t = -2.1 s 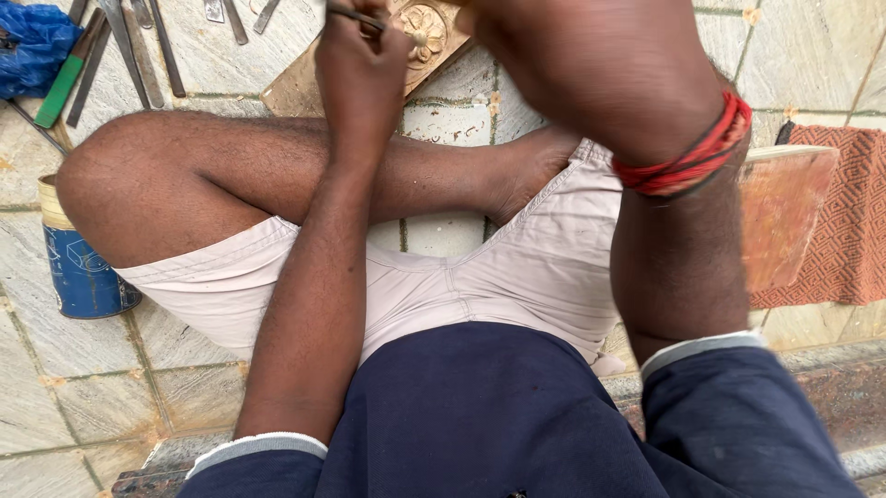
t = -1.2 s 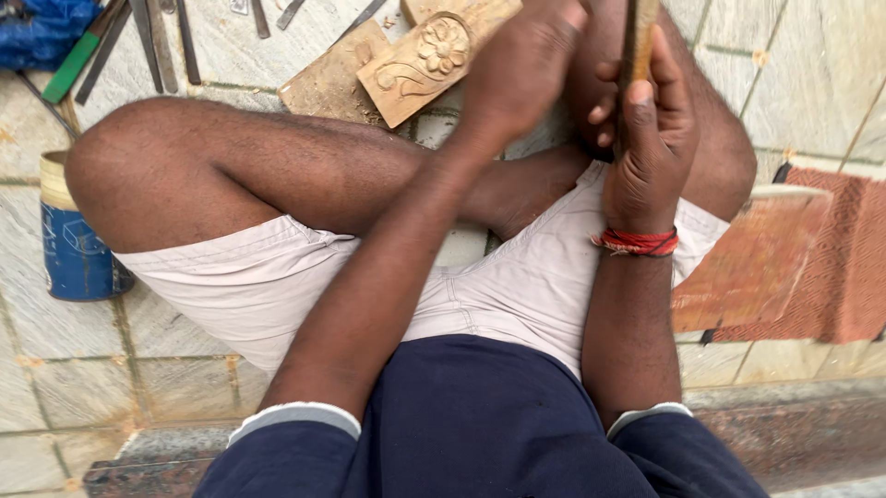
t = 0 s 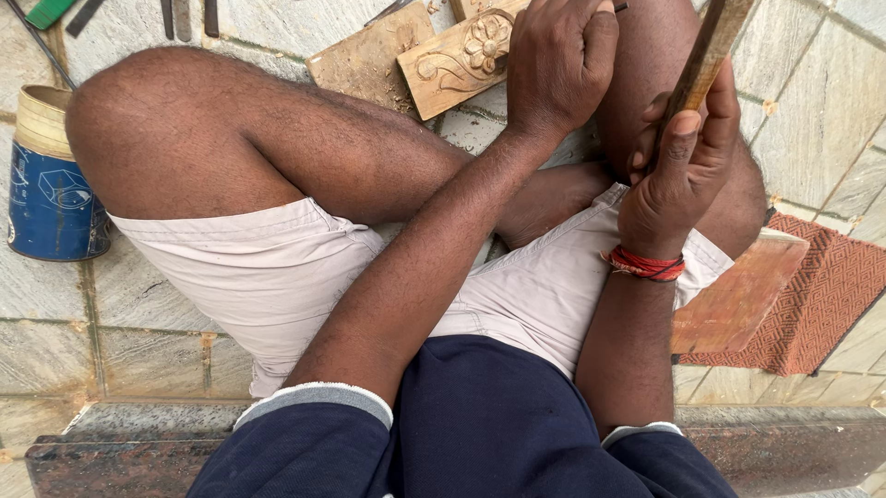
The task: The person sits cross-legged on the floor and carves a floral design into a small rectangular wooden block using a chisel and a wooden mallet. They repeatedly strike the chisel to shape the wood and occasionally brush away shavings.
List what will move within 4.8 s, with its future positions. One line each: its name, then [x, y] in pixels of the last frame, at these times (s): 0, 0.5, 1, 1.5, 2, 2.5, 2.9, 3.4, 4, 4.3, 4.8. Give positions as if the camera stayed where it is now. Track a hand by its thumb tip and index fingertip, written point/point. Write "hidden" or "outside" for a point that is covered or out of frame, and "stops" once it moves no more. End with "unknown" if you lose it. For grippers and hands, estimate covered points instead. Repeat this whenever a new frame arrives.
flat wooden mallet: [712, 53] [661, 43] [705, 50] [684, 46] [713, 48] [727, 46] [633, 39] [723, 42] [671, 50] [629, 46] [686, 83]
thin dark metal chisel: [568, 33] [604, 0] [613, 18] [609, 25] [613, 21] outside [600, 5] [567, 72] [606, 6] [529, 7] [407, 8]
left hand: [600, 12]/[599, 29] [589, 4]/[593, 17] [599, 7]/[600, 22] [600, 17]/[591, 42] [602, 14]/[592, 40] outside/[589, 28] [591, 2]/[590, 23] [622, 76]/[603, 84] [589, 2]/[584, 32] [582, 4]/[581, 27] outside
right hand: [689, 120]/[713, 74] [663, 119]/[716, 75] [652, 119]/[691, 75] [647, 120]/[680, 76] [682, 118]/[715, 76] [679, 123]/[728, 82] [642, 122]/[677, 75] [691, 115]/[723, 74] [658, 121]/[693, 77] [643, 127]/[676, 80] [677, 125]/[699, 85]

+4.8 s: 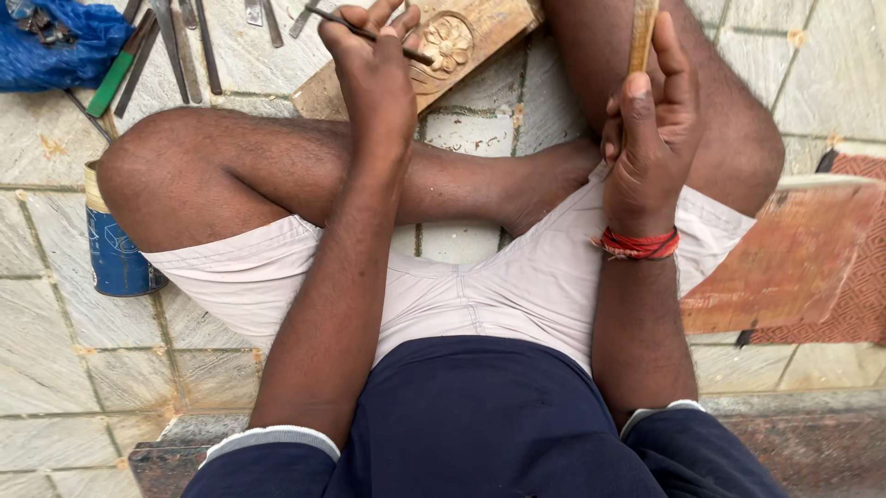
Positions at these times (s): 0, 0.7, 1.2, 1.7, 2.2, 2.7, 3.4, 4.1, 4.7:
flat wooden mallet: [642, 33] [620, 50] [480, 31] [370, 17] [426, 15] [419, 15] [463, 21] [403, 33] [593, 42]
thin dark metal chisel: [368, 35] [387, 52] [396, 52] [418, 59] [390, 42] [406, 45] [399, 53] [384, 42] [370, 33]
left hand: [377, 19]/[370, 16] [406, 42]/[395, 40] [416, 46]/[408, 46] [419, 54]/[406, 34] [407, 36]/[397, 29] [419, 48]/[407, 44] [420, 44]/[411, 45] [420, 61]/[404, 49] [396, 28]/[379, 20]
right hand: [638, 80]/[662, 31] [615, 86]/[640, 36] [526, 88]/[517, 21] [474, 65]/[448, 20] [509, 73]/[485, 13] [496, 74]/[474, 20] [528, 72]/[513, 10] [503, 76]/[492, 43] [596, 72]/[610, 32]

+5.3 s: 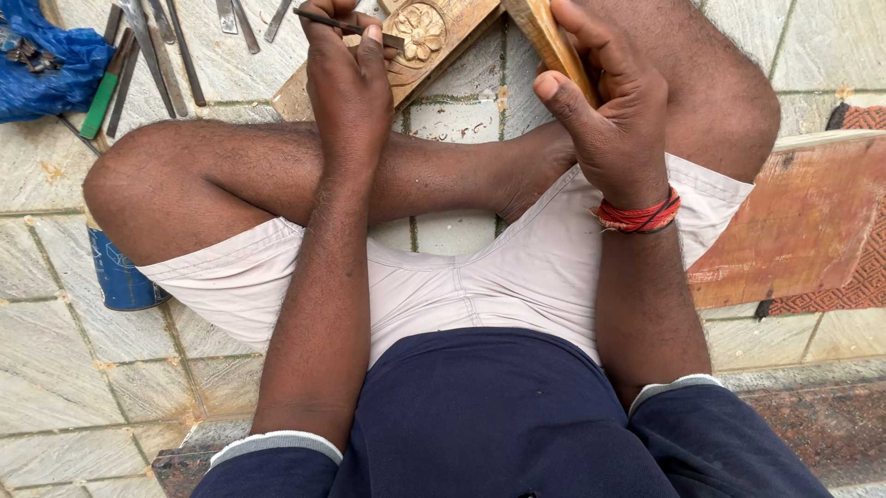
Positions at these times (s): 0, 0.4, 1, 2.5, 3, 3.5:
flat wooden mallet: [545, 39] [533, 42] [458, 27] outside outside outside
thin dark metal chisel: [349, 28] [365, 27] [367, 24] outside stops
dark metal gouge chisel: [245, 26] [245, 26] [245, 26] [245, 26] outside [376, 20]
left hand: [370, 30]/[351, 10] [378, 27]/[358, 9] [380, 25]/[362, 9] outside outside [384, 20]/[372, 4]
right hand: [543, 82]/[565, 20] [523, 81]/[546, 16] [462, 80]/[475, 8] [556, 47]/outside [559, 51]/outside [555, 56]/[566, 1]

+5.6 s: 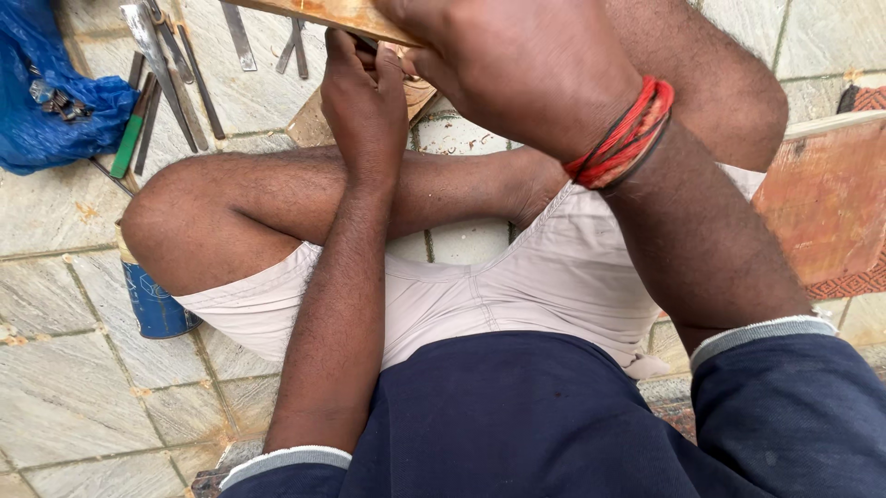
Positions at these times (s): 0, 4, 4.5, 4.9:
flat wooden mallet: [339, 14] hidden [465, 0] [410, 7]
dark metal gouge chisel: [377, 50] [371, 33] [352, 37] [360, 38]

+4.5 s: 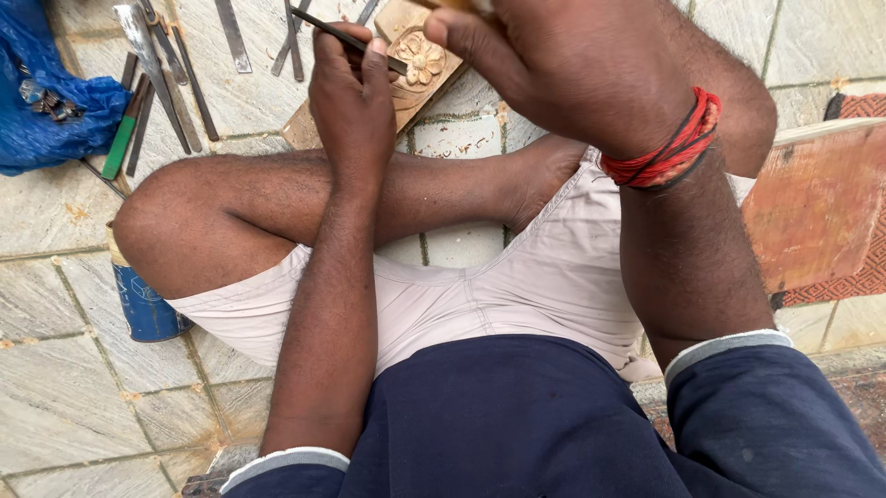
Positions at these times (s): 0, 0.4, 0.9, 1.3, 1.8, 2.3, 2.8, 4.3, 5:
flat wooden mallet: [464, 6] [410, 11] [338, 18] [388, 19] outside outside outside [573, 4] outside
dark metal gouge chisel: [349, 40] [356, 41] [376, 61] [360, 53] [470, 18] [541, 57] [486, 60] [505, 80] [485, 84]
left hand: [374, 43]/[366, 40] [379, 44]/[368, 43] [383, 53]/[366, 48] [360, 49]/[367, 54] [479, 56]/[494, 28] [539, 66]/[532, 67] [519, 51]/[515, 49] [518, 78]/[520, 79] [529, 95]/[522, 98]

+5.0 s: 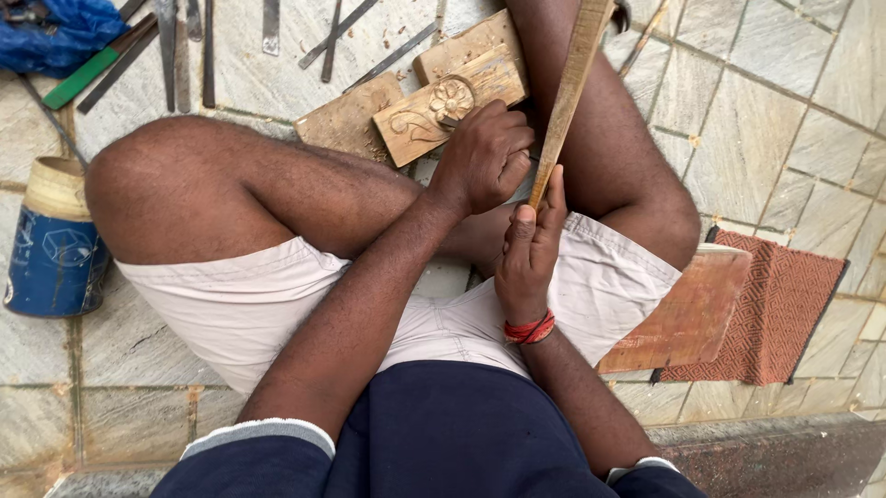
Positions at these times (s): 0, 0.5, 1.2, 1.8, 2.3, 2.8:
flat wooden mallet: [572, 86] [610, 84] [615, 84] [595, 93] [592, 95] [579, 120]
dark metal gouge chisel: [485, 136] [497, 128] [492, 121] [495, 117] [519, 109] [385, 84]
left hand: [520, 156]/[511, 157] [525, 131]/[522, 136] [518, 119]/[518, 125] [517, 111]/[515, 120] [512, 107]/[501, 113] [393, 71]/[386, 62]
right hand: [534, 211]/[567, 173] [554, 206]/[584, 165] [555, 205]/[587, 165] [561, 195]/[596, 156] [557, 192]/[581, 155] [560, 191]/[577, 153]

